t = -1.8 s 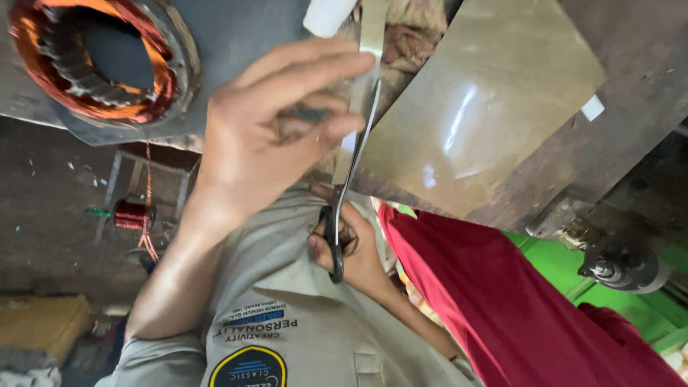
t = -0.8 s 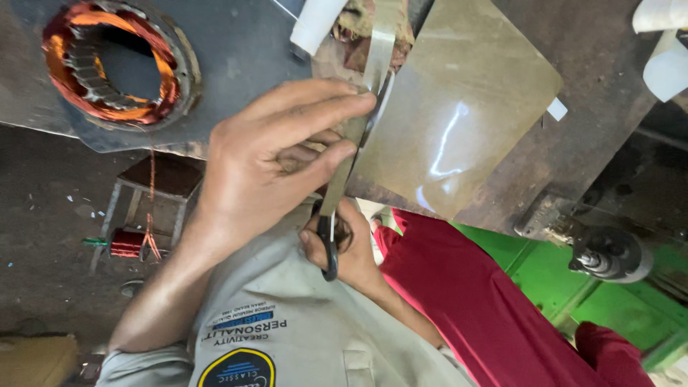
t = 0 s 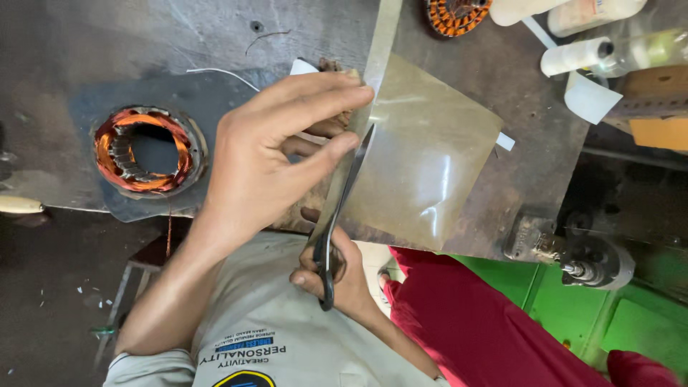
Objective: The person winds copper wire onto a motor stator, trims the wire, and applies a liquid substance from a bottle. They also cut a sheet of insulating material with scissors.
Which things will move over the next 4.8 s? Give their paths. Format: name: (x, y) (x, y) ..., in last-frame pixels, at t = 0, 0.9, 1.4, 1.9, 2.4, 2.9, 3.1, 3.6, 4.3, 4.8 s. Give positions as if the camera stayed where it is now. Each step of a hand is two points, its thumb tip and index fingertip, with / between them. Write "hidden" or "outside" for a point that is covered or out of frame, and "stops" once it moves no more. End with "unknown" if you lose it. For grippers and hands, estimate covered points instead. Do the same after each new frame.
black-handled scissors: (335, 220) (329, 214) (343, 208) (343, 219) (347, 192) (356, 213) (353, 193) (364, 187) (439, 126) (389, 1)
narrow translucent insulation strip: (362, 116) (354, 82) (365, 85) (360, 91) (355, 113) (353, 134) (351, 138) (345, 161) (308, 234) (308, 234)
left hand: (353, 140)/(363, 93) (343, 121)/(359, 59) (361, 129)/(385, 66) (358, 139)/(382, 78) (361, 165)/(391, 106) (375, 140)/(410, 73) (376, 152)/(413, 88) (373, 175)/(406, 123) (332, 165)/(326, 134) (363, 121)/(343, 103)
right hand: (290, 277)/(307, 212) (287, 280)/(301, 199) (289, 276)/(305, 190) (309, 294)/(303, 180) (297, 268)/(304, 187) (305, 287)/(311, 168) (301, 272)/(312, 172) (306, 262)/(312, 186) (403, 165)/(442, 126) (399, 19)/outside

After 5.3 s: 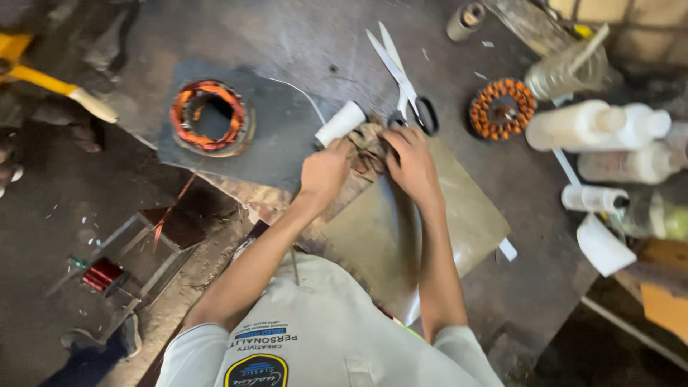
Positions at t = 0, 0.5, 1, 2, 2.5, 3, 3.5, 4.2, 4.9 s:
narrow translucent insulation strip: (295, 266) (295, 266) (295, 266) (295, 266) (488, 104) (410, 102) (300, 171) hidden hidden
dirty brown rag: (369, 148) (411, 170) (417, 149) (428, 116) stops
left hand: (344, 160)/(346, 149) (241, 295)/(244, 295) (214, 275)/(213, 274) (147, 331)/(150, 310) (67, 153)/(53, 133) (146, 214)/(149, 208) (176, 212)/(188, 216) (180, 241)/(187, 237) (201, 215)/(211, 214)
right hand: (393, 151)/(387, 134) (415, 172)/(419, 144) (389, 116)/(398, 95) (353, 181)/(356, 168) (395, 142)/(395, 127) (333, 112)/(364, 72) (245, 181)/(244, 180) (239, 225)/(242, 223) (313, 149)/(301, 133)

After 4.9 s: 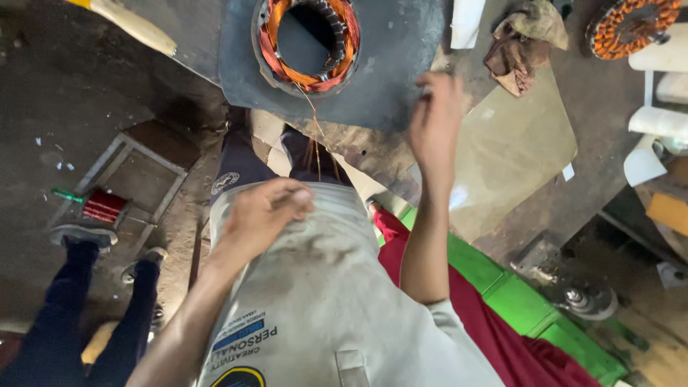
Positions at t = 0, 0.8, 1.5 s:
dirty brown rag: (523, 45) (649, 179) (322, 172)
loose copper wire strands: (316, 134) (324, 127) (310, 148)
left hand: (305, 193)/(307, 187) (324, 180)/(330, 150) (290, 200)/(281, 194)
right hand: (434, 109)/(425, 87) (632, 136)/(658, 118) (342, 162)/(328, 152)

